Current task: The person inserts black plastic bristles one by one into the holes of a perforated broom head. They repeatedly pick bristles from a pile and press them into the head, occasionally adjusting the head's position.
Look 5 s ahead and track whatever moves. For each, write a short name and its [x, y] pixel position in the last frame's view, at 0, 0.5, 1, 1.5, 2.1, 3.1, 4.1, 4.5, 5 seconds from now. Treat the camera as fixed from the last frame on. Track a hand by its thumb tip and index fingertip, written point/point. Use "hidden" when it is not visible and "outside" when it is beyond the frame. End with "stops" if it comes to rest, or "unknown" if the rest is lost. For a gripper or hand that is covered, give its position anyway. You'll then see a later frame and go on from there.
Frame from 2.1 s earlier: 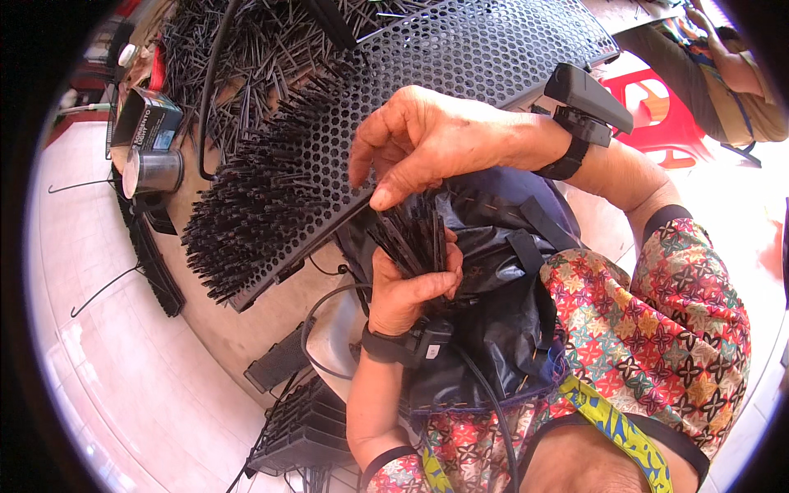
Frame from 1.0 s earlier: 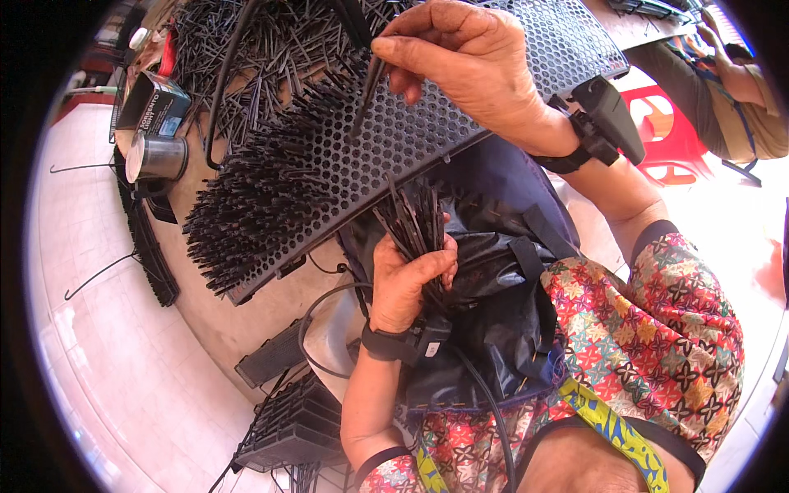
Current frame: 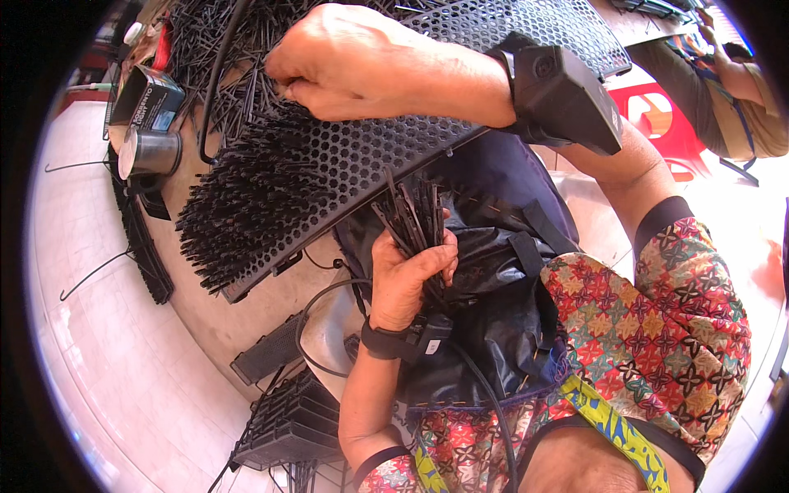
bundle of black plastic bristles: [418, 229] [417, 229] [421, 240] [417, 236] [412, 229] [411, 228] [406, 232] [403, 233] [395, 230]
black plastic bristle: hidden hidden hidden [397, 213] [355, 107] [291, 109] hidden hidden hidden
black plastic bristle: hidden hidden hidden hidden hidden hidden [422, 201] [418, 169] [285, 98]
left hand: [451, 249]/[442, 215] [451, 251]/[441, 216] [457, 270]/[450, 226] [454, 267]/[445, 221] [448, 251]/[435, 210] [445, 247]/[434, 208] [443, 244]/[435, 214] [441, 239]/[432, 218] [432, 242]/[426, 216]
right hand: [298, 92]/[297, 79] [344, 108]/[344, 96] [391, 199]/[379, 178] [387, 192]/[383, 180] [358, 54]/[355, 55] [320, 117]/[324, 103] [414, 161]/[408, 155] [416, 124]/[408, 117] [295, 102]/[290, 82]

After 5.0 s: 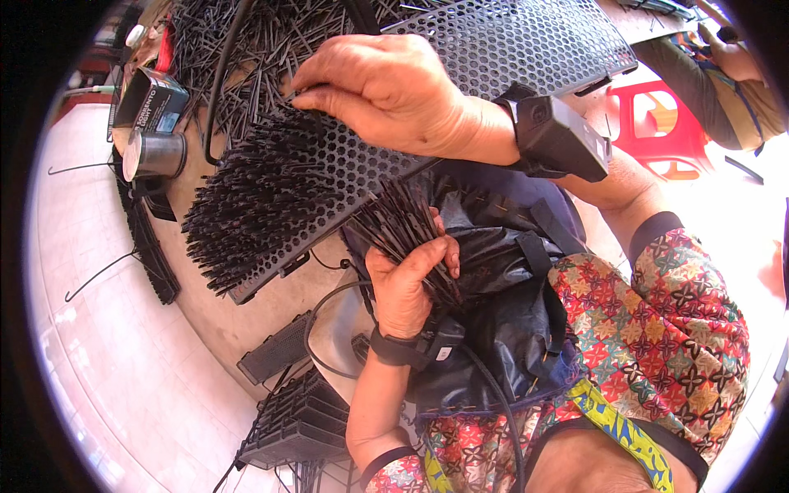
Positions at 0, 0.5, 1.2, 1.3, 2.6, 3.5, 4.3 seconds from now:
bundle of black plastic bristles: [403, 232] [397, 239] [404, 249] [404, 249] [399, 247] [404, 247] [406, 246]
left hand: [440, 243]/[433, 217] [429, 233]/[419, 216] [442, 254]/[430, 230] [441, 253]/[428, 230] [430, 242]/[423, 232] [439, 256]/[439, 239] [440, 249]/[441, 245]
right hand: [301, 105]/[296, 85] [367, 181]/[357, 149] [321, 109]/[316, 91] [322, 116]/[316, 99] [369, 87]/[368, 73] [312, 164]/[293, 149] [446, 237]/[435, 212]

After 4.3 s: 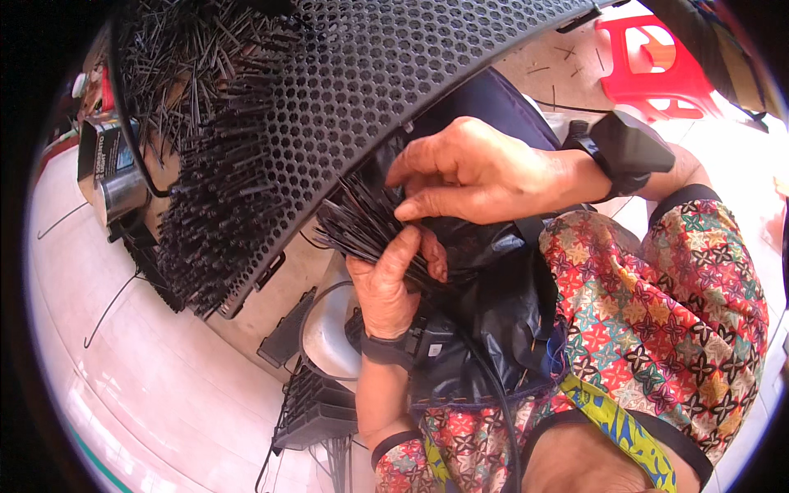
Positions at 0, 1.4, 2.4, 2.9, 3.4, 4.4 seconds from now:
bundle of black plastic bristles: [372, 232] [369, 212] [390, 201] [398, 199] [390, 196] [389, 199]
small tuft of black plastic bristles: hidden hidden [292, 21] [284, 25] [272, 27] [260, 46]
left hand: [410, 230]/[413, 222] [409, 215]/[403, 196] [425, 195]/[422, 192] [426, 201]/[421, 196] [418, 199]/[414, 193] [420, 200]/[414, 197]
right hand: [412, 218]/[399, 189] [400, 189]/[410, 190] [290, 13]/outside [279, 14]/outside [268, 22]/outside [257, 40]/[246, 22]

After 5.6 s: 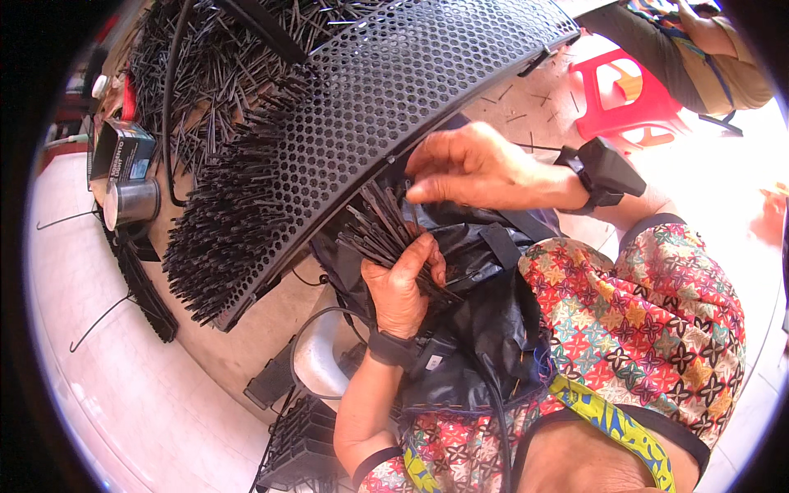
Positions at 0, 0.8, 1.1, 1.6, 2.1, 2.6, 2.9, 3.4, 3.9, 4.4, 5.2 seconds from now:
bundle of black plastic bristles: [392, 238] [394, 237] [396, 238] [395, 237] [399, 236] [404, 236] [404, 236] [423, 247] [399, 242] [353, 227] [328, 208]
small tuft of black plastic bristles: hidden [383, 97] [316, 77] [303, 81] [288, 95] hidden hidden hidden hidden hidden hidden
left hand: [427, 239]/[421, 233] [429, 241]/[425, 238] [432, 242]/[428, 239] [433, 242]/[429, 239] [437, 244]/[432, 238] [444, 244]/[438, 236] [448, 247]/[442, 241] [460, 251]/[452, 238] [419, 226]/[418, 237] [365, 203]/[402, 209] [307, 172]/[323, 188]
right hand: [407, 194]/[417, 185] [393, 66]/[380, 52] [319, 60]/[314, 46] [297, 65]/[293, 54] [294, 80]/[287, 74] [288, 99]/[286, 88] [320, 119]/[324, 91] [394, 230]/[393, 227] [418, 220]/[404, 177] [411, 271]/[411, 253] [442, 293]/[437, 282]

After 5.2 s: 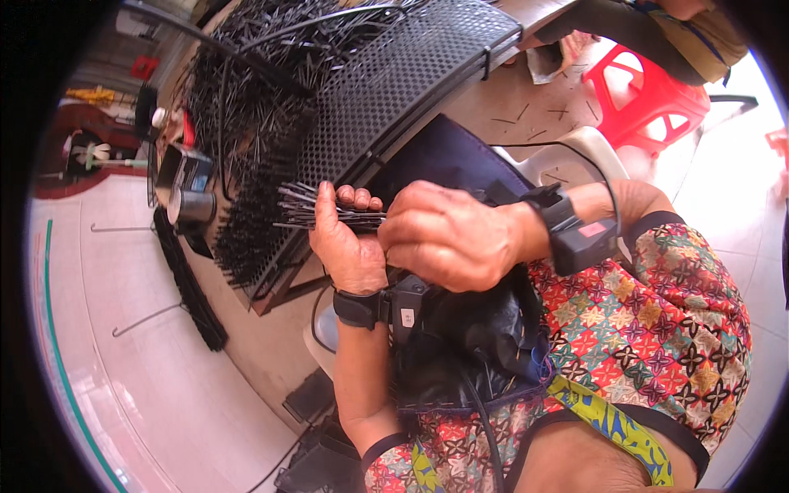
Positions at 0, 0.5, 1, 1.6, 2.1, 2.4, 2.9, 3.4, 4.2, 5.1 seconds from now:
bundle of black plastic bristles: [345, 213] [367, 247] [362, 250] [360, 253] [359, 255] [362, 255] [364, 258] [364, 256] [364, 259] [407, 252]
black plastic bristle: hidden [302, 125] [272, 137] hidden hidden hidden hidden hidden hidden hidden
black plastic bristle: hidden hidden [355, 217] [370, 226] [294, 115] hidden hidden hidden hidden hidden
black plastic bristle: hidden hidden hidden hidden [354, 211] [358, 210] [356, 209] [359, 210] [357, 214] [272, 122]
left hand: [328, 186]/[340, 198] [372, 231]/[376, 223] [370, 233]/[369, 231] [367, 232]/[368, 225] [368, 235]/[363, 228] [369, 234]/[363, 232] [366, 235]/[361, 233] [367, 236]/[362, 233] [365, 237]/[359, 235] [430, 252]/[428, 242]
right hand: [413, 266]/[398, 250] [295, 109]/[295, 98] [276, 136]/[273, 126] [345, 205]/[354, 203] [287, 103]/[284, 90] [288, 122]/[285, 118] [275, 126]/[279, 116] [277, 128]/[274, 121] [320, 175]/[328, 165] [274, 121]/[267, 110]

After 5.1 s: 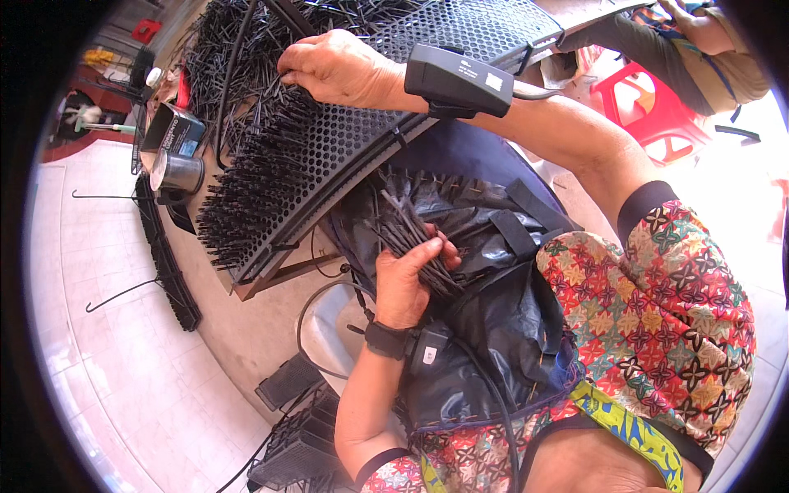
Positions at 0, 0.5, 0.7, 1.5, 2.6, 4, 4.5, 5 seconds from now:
bundle of black plastic bristles: [411, 240] [394, 237] [380, 236] [373, 240] [372, 242] [376, 237] [377, 245] [382, 241]
black plastic bristle: hidden hidden hidden [366, 204] [368, 201] [380, 199] [315, 107] [299, 99]
left hand: [436, 242]/[434, 232] [416, 234]/[411, 225] [401, 227]/[396, 219] [388, 225]/[389, 219] [377, 220]/[382, 216] [394, 223]/[389, 215] [381, 222]/[387, 214] [388, 221]/[399, 216]
right hand: [287, 82]/[281, 70] [316, 132]/[309, 109] [366, 183]/[362, 161] [336, 78]/[329, 63] [299, 116]/[300, 109] [363, 167]/[362, 165] [311, 74]/[310, 67] [299, 90]/[296, 80]

